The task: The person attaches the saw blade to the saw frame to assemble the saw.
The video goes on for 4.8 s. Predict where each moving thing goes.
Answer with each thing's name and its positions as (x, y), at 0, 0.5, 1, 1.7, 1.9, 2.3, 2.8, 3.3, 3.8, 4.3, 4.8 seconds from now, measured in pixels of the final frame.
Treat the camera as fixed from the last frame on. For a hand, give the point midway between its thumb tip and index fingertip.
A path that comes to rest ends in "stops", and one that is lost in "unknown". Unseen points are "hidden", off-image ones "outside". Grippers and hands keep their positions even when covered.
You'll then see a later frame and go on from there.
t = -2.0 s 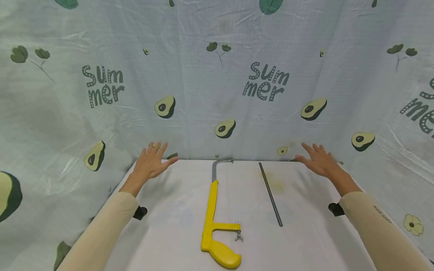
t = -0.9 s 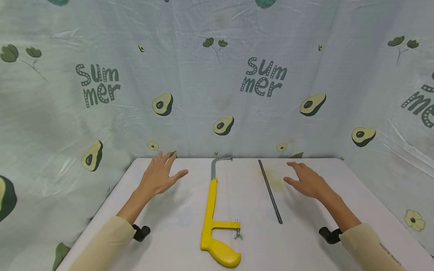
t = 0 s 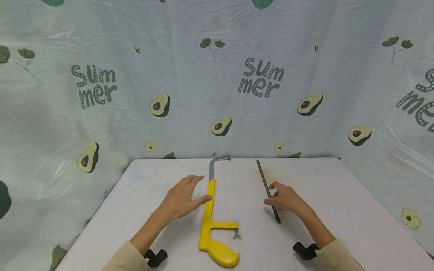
thin dark metal saw blade: (268, 190) (268, 190) (268, 190) (265, 189) (264, 190) (257, 188) (251, 187) (243, 187) (238, 188) stops
left hand: (204, 187) (220, 210) (228, 222) (226, 227) stops
right hand: (265, 195) (266, 198) (269, 198) (266, 200) (264, 198) (258, 197) (251, 197) (243, 197) (238, 197) stops

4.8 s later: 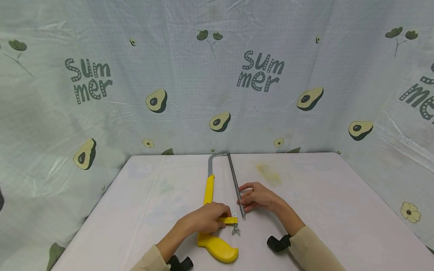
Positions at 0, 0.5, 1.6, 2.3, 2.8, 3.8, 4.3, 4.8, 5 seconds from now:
right hand: (237, 196) (237, 195) (231, 197) (232, 198) (236, 214) (236, 235) stops

